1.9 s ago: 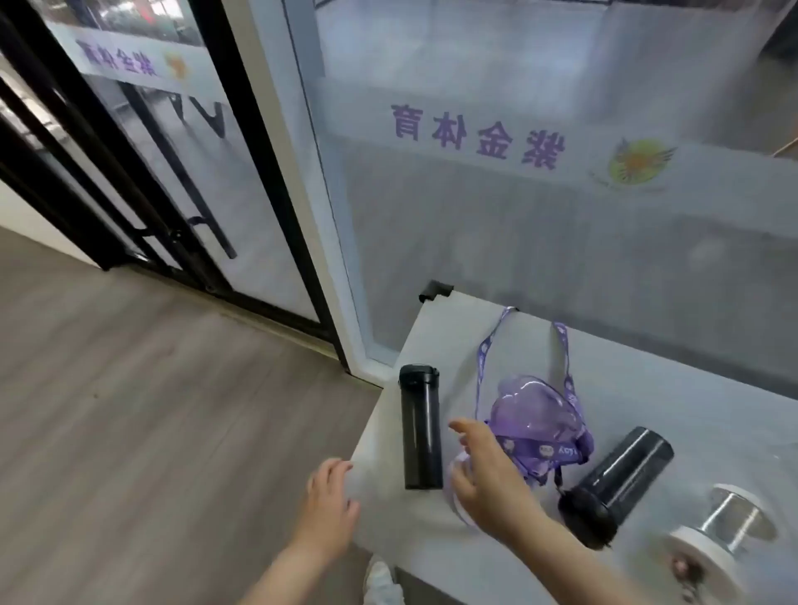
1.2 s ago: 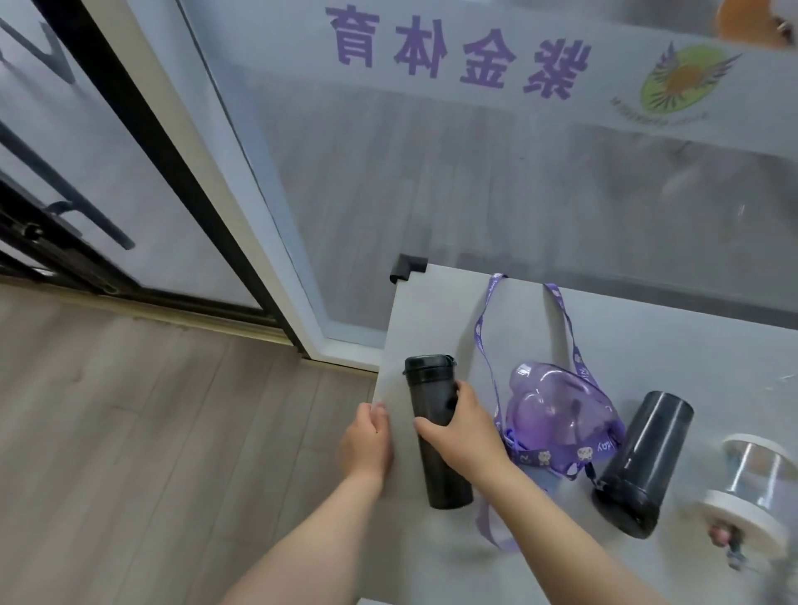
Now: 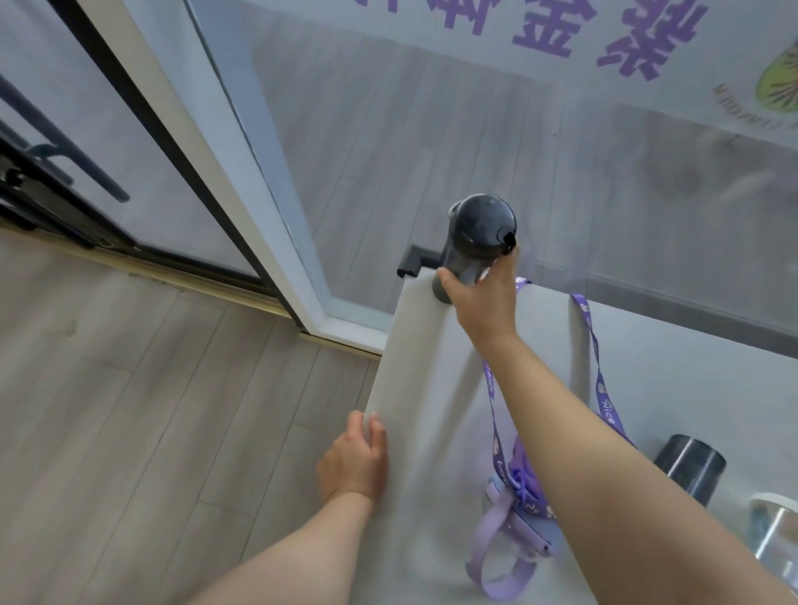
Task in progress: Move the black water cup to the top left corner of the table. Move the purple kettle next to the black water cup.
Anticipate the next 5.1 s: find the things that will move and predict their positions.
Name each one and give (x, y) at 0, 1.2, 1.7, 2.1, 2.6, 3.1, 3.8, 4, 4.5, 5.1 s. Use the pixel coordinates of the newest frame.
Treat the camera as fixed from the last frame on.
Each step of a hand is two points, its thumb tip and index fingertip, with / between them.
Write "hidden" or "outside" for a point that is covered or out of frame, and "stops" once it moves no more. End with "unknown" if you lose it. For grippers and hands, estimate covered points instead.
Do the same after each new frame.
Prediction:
purple kettle with strap: (524, 493) (561, 488) (543, 474) (557, 474) (605, 482) (603, 455) (610, 479) (607, 471) (555, 444) (546, 453)
left hand: (371, 416)/(367, 434) (436, 446)/(435, 401) (446, 449)/(448, 414) (497, 515)/(503, 458) (588, 503)/(626, 448) (644, 516)/(648, 417) (599, 525)/(633, 455) (584, 500)/(625, 445) (565, 475)/(532, 386) (546, 488)/(517, 405)
right hand: (442, 270)/(495, 231) (598, 536)/(581, 458) (558, 515)/(575, 441) (557, 513)/(618, 444) (579, 513)/(648, 451) (586, 492)/(626, 434) (607, 530)/(659, 455) (624, 520)/(658, 448) (611, 473)/(612, 443) (554, 508)/(627, 440)

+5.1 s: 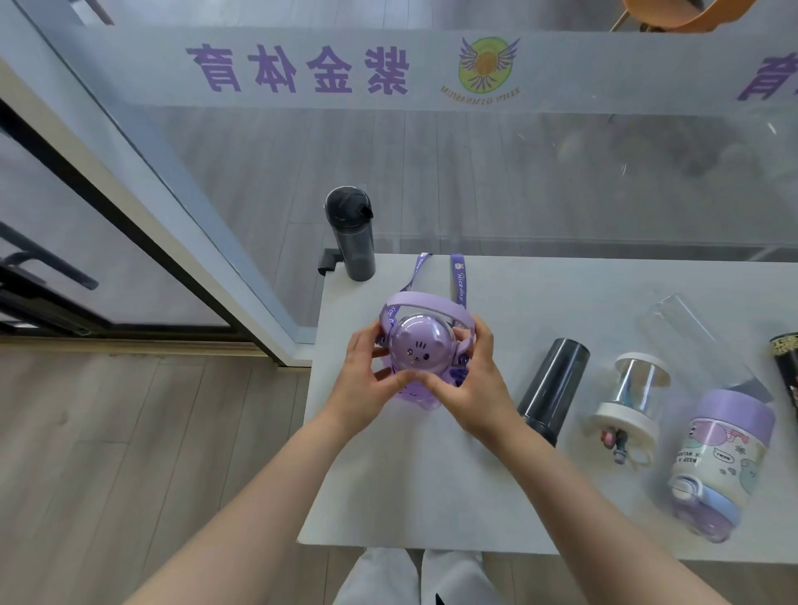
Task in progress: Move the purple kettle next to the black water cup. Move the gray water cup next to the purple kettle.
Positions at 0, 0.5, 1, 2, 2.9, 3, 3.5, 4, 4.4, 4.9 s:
purple kettle with strap: (423, 351) (438, 282) (429, 240) stops
dark gray water cup with wrist loop: (551, 393) (551, 393) (551, 393) (551, 393) (551, 396) (550, 392) (539, 332) (533, 265) (513, 235) (508, 239)
left hand: (419, 368)/(390, 320) (439, 291)/(405, 258) (435, 242)/(398, 217) (435, 352)/(424, 319) (450, 399)/(435, 369) stops
right hand: (417, 373)/(458, 317) (440, 284)/(461, 248) (438, 240)/(449, 211) (527, 360)/(519, 325) (561, 414)/(530, 374) (552, 412)/(530, 373) (546, 356)/(552, 316) (518, 293)/(532, 272) (499, 262)/(515, 240) (527, 298)/(547, 263)

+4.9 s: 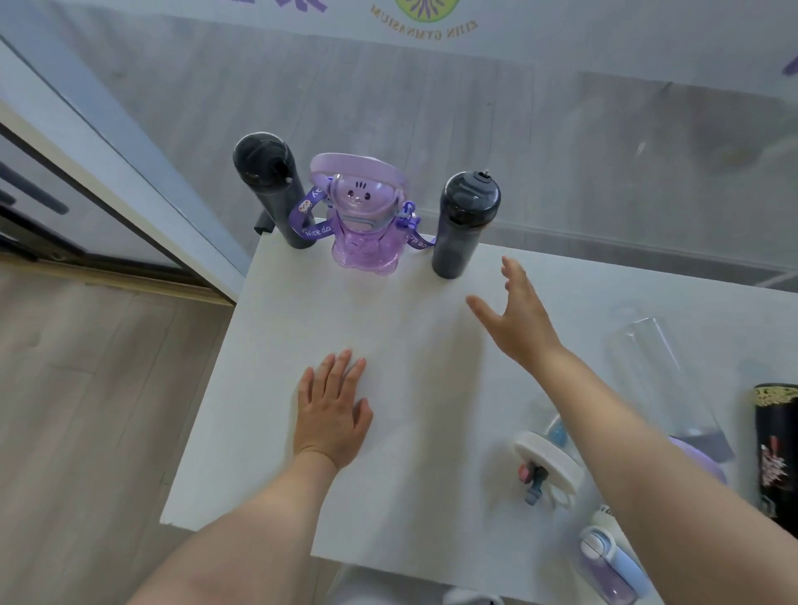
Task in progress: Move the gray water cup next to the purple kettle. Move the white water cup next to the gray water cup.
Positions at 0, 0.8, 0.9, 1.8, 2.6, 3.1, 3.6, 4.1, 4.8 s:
white water cup with figurine lid: (552, 458) (589, 462) (589, 461) (586, 463) (597, 444) (584, 368) (555, 274) (530, 240) (524, 246)
left hand: (361, 402)/(358, 366) (466, 445)/(471, 401) (498, 468)/(504, 413) (554, 458)/(566, 413) (577, 455)/(582, 393) (450, 375)/(439, 332) (439, 377)/(433, 341) stops
right hand: (470, 300)/(507, 261) (611, 476)/(571, 417) (613, 478)/(571, 416) (553, 482)/(586, 410) (558, 468)/(614, 402) (554, 391)/(605, 341) (534, 294)/(575, 251) (514, 258)/(553, 215) (553, 333)/(587, 296)

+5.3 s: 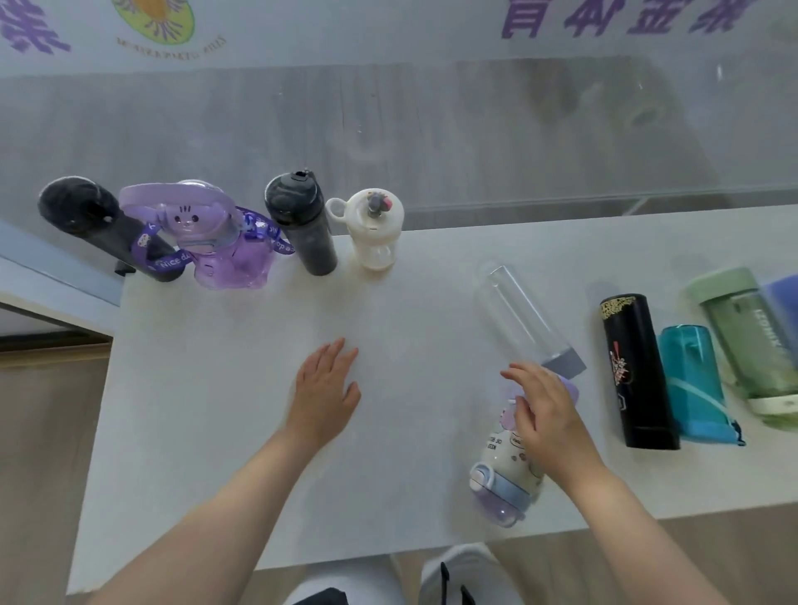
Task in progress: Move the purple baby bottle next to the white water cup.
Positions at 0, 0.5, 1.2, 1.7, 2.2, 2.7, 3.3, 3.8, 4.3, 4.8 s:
purple cartoon baby bottle: (517, 455) (528, 450) (531, 454) (536, 423) (561, 407) (520, 366) (472, 253) (450, 204) stops
transparent tube with gray cap: (530, 322) (530, 322) (530, 322) (530, 322) (530, 322) (530, 322) (530, 322) (530, 322) (530, 322) (515, 333)
left hand: (351, 382)/(349, 351) (514, 460)/(502, 436) (542, 483)/(500, 426) (559, 464)/(530, 391) (575, 435)/(584, 369) (433, 408)/(411, 358) (404, 378)/(388, 350) stops
right hand: (523, 398)/(503, 376) (571, 458)/(532, 408) (545, 475)/(534, 406) (523, 454)/(543, 380) (528, 441)/(556, 368) (507, 403)/(542, 332) (456, 287)/(492, 228) (435, 237)/(471, 187) (502, 270)/(506, 234) (513, 339)/(524, 295)

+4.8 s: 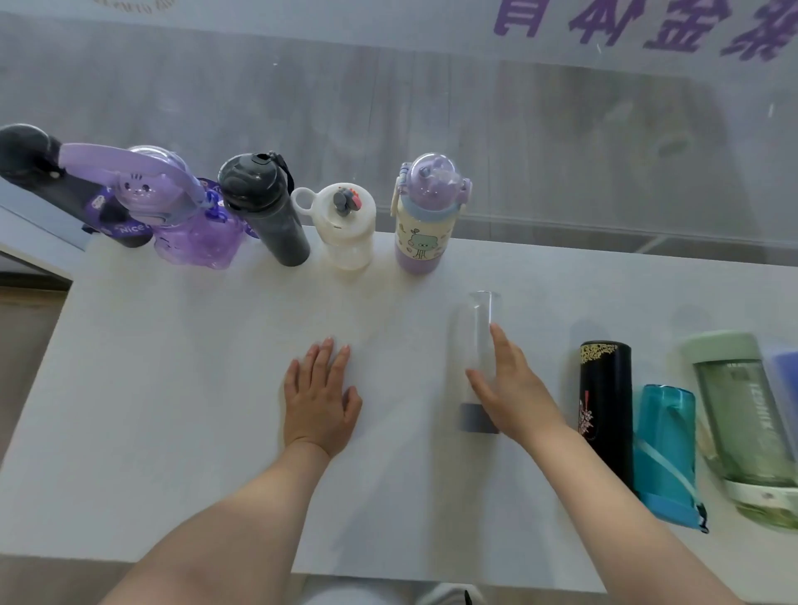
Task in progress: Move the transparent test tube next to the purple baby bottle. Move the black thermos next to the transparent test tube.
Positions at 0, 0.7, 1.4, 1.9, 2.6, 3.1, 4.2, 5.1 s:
transparent tube with gray cap: (481, 362) (462, 373) (525, 347) (524, 240) (507, 219) stops
black thermos with gold trim: (606, 414) (606, 414) (606, 414) (606, 414) (606, 414) (606, 414) (596, 429) (623, 415)
left hand: (348, 390)/(342, 353) (349, 390)/(342, 353) (348, 389)/(342, 352) (348, 389)/(343, 353) (348, 390)/(344, 353) (350, 391)/(342, 354) (513, 455)/(509, 415) (511, 457)/(507, 416)
right hand: (473, 370)/(496, 324) (494, 389)/(465, 351) (486, 369)/(511, 346) (486, 271)/(519, 251) (471, 269)/(516, 235) (548, 380)/(553, 343) (624, 442)/(583, 405) (627, 438)/(629, 370)

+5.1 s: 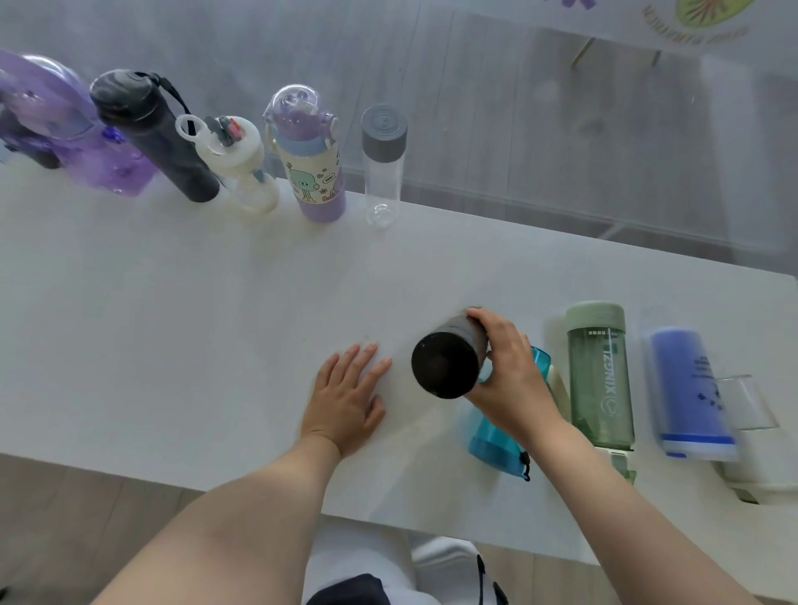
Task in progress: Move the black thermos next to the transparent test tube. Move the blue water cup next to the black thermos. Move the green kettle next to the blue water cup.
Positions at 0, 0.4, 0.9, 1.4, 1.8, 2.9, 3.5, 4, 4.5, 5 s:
black thermos with gold trim: (454, 354) (485, 318) (471, 204) (463, 166) stops
teal blue water cup with strap: (509, 422) (509, 422) (509, 422) (509, 422) (509, 422) (526, 372) (540, 313) (532, 215) (525, 196) (521, 197)
left hand: (373, 399)/(380, 364) (375, 399)/(383, 365) (377, 401)/(385, 365) (376, 401)/(385, 365) (375, 398)/(383, 365) (392, 346)/(391, 315) stops
right hand: (451, 374)/(469, 314) (446, 350)/(462, 333) (436, 239)/(468, 211) (428, 203)/(462, 180) (501, 306)/(504, 265) (520, 397)/(544, 344) (507, 332)/(531, 310) (501, 240)/(526, 218) (491, 225)/(522, 200) (570, 324)/(586, 291)

